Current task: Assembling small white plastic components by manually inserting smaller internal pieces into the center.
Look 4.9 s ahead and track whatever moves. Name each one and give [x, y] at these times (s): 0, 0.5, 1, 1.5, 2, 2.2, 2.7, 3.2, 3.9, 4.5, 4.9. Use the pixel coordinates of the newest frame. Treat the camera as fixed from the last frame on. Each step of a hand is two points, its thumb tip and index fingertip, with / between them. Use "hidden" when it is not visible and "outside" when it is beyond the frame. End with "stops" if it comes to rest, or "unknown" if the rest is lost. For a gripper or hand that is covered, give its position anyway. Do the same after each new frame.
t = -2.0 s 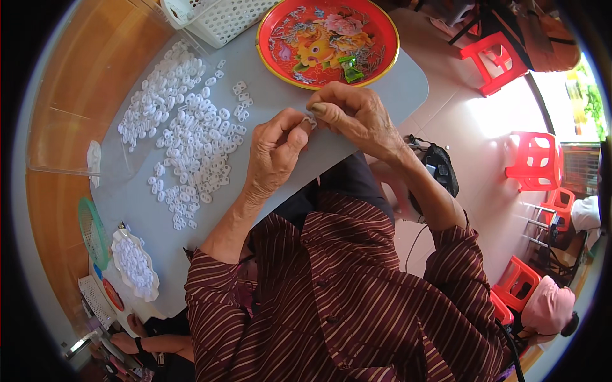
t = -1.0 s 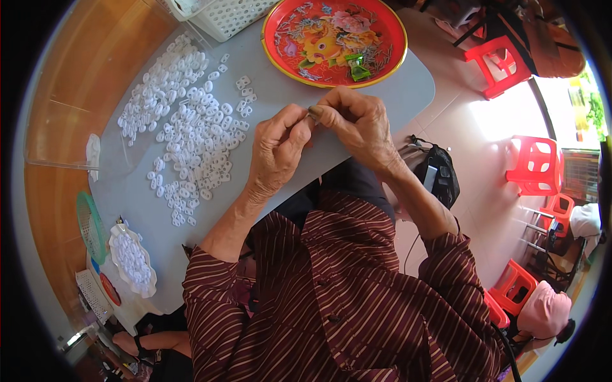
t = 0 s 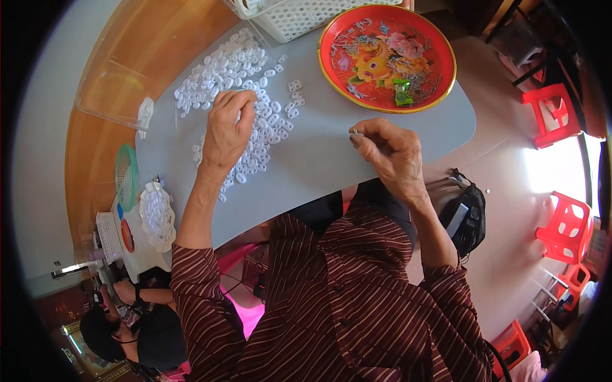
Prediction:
small white oval plastic cap: hidden hidden [281, 104] [330, 122] [341, 124] [344, 126] [350, 126] stops
left hand: [251, 102]/[253, 96] [268, 104]/[272, 98] [276, 109]/[280, 101] [324, 118]/[331, 118] [337, 118]/[343, 115] [339, 120]/[343, 117] [346, 122]/[348, 117] [347, 120]/[351, 118] [352, 123]/[348, 127] [347, 121]/[342, 126] [348, 121]/[339, 130]
right hand: [356, 142]/[359, 134] [355, 142]/[357, 133] [351, 140]/[354, 135] [352, 140]/[353, 123] [351, 144]/[353, 116] [350, 145]/[353, 117] [354, 145]/[356, 118] stops

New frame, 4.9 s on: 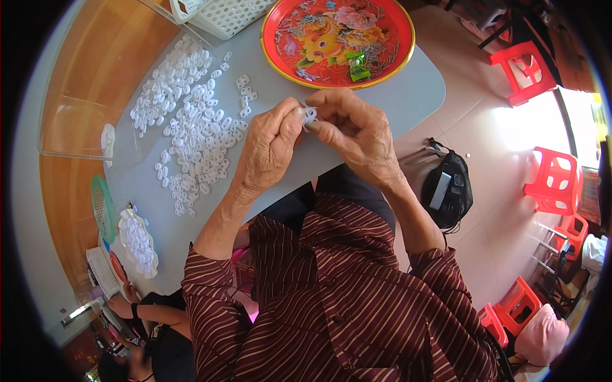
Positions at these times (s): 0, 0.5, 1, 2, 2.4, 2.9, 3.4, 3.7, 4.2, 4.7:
small white plastic two-hole base: [309, 127] [310, 130] [308, 133] [313, 45] hidden hidden hidden hidden hidden hidden
small white oval plastic cap: [310, 114] [310, 123] [308, 130] [312, 41] hidden hidden hidden hidden hidden hidden
left hand: [302, 108]/[295, 119] [301, 117]/[295, 123] [297, 123]/[303, 124] [298, 119]/[301, 140] [299, 119]/[307, 145] [301, 118]/[306, 140] [303, 119]/[309, 141] [302, 121]/[309, 139] [304, 121]/[309, 140] [300, 116]/[307, 137]
right hand: [314, 126]/[315, 101] [303, 144]/[310, 117] [309, 142]/[317, 127] [316, 47]/[314, 41] [247, 39]/[247, 32] [259, 73]/[264, 75] [239, 78]/[238, 77] [242, 85]/[242, 82] [232, 82]/[227, 81] [236, 79]/[234, 79]

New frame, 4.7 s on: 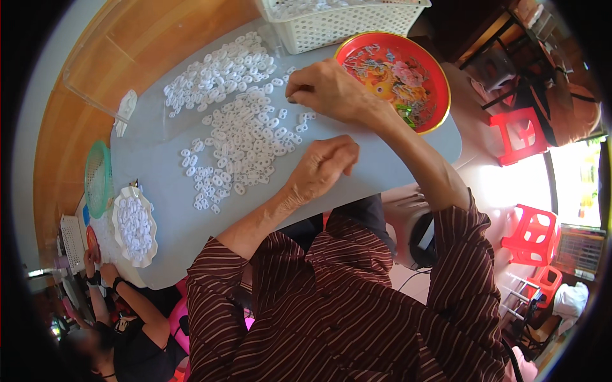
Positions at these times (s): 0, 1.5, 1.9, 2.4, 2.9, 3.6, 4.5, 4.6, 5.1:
small white plastic two-hole base: hidden [362, 129] [365, 145] [366, 151] [368, 153] [364, 148] [368, 156] stops
left hand: [353, 145]/[349, 165] [358, 135]/[362, 138] [359, 139]/[359, 145] [361, 147]/[362, 154] [362, 150]/[362, 157] [361, 145]/[362, 153] [363, 152]/[363, 157] stops
right hand: [299, 95]/[296, 94] [375, 132]/[371, 129] [382, 89]/[382, 90] [384, 69]/[380, 65] [382, 68]/[379, 66] [381, 72]/[383, 67] [381, 152]/[380, 138] [380, 152]/[380, 138] [380, 154]/[378, 150]

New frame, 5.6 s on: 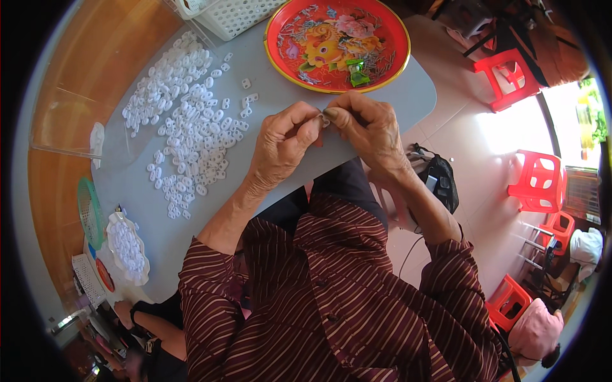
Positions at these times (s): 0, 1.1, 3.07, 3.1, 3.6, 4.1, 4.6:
left hand: [320, 121]/[318, 125] [323, 128]/[320, 129] [212, 80]/[216, 73] [213, 78]/[217, 71] [218, 72]/[219, 66] [225, 78]/[228, 72] [225, 88]/[230, 82]
right hand: [330, 115]/[333, 113] [333, 118]/[336, 116] [335, 128]/[334, 116] [335, 128]/[334, 116] [333, 129]/[332, 117] stops

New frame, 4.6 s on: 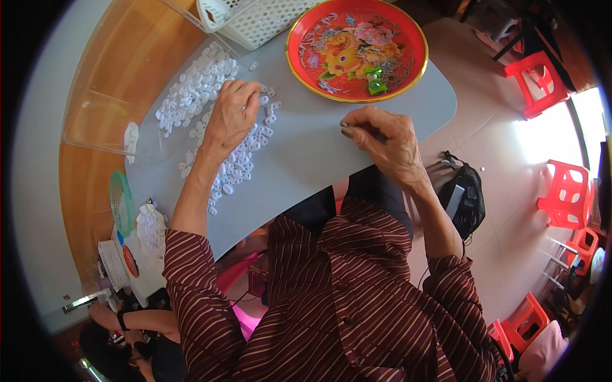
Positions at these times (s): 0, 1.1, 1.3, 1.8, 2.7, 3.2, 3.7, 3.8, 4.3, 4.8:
small white plastic two-hole base: [344, 125] [344, 124] [341, 124] [335, 127] [331, 123] [329, 130] hidden hidden hidden [329, 138]
small white oval plastic cap: hidden [260, 101] [279, 104] [323, 116] [319, 119] [323, 116] [329, 120] [329, 119] [329, 121] [328, 130]
left hand: [252, 96]/[257, 91] [259, 104]/[262, 93] [280, 109]/[279, 105] [315, 120]/[325, 116] [313, 122]/[318, 139] [312, 112]/[312, 132] [321, 118]/[315, 130] [321, 119]/[315, 129] [323, 118]/[314, 130] [319, 128]/[319, 134]
right hand: [349, 134]/[349, 123] [349, 134]/[350, 124] [344, 131]/[347, 121] [340, 129]/[340, 125] [343, 124]/[339, 121] [336, 133]/[336, 115] [336, 134]/[337, 113] [336, 133]/[337, 112] [338, 129]/[337, 112] [326, 148]/[329, 123]

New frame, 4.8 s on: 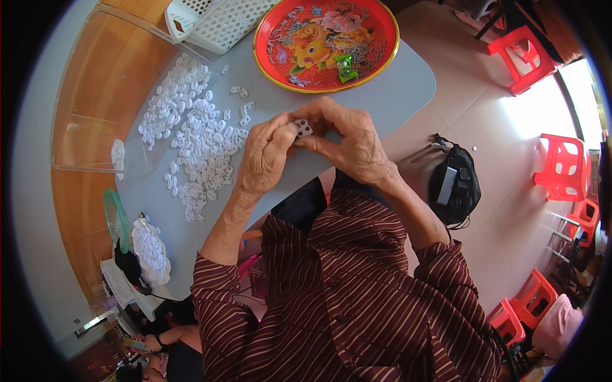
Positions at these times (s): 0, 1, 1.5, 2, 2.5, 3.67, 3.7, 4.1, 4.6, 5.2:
small white plastic two-hole base: [304, 132] [308, 148] [308, 137] hidden hidden hidden hidden hidden hidden hidden
small white oval plastic cap: [302, 124] [308, 144] [307, 134] hidden hidden hidden hidden hidden hidden hidden
left hand: [292, 123]/[295, 129] [295, 140]/[300, 144] [294, 133]/[296, 149] [292, 124]/[307, 150] [305, 127]/[312, 147] [302, 129]/[310, 149] stops
right hand: [303, 142]/[302, 116] [306, 156]/[315, 141] [308, 147]/[307, 130] outside [210, 120]/[200, 112] [246, 95]/[244, 96] [246, 94]/[244, 95] [245, 98]/[237, 98] [245, 104]/[236, 102] [246, 103]/[243, 101]

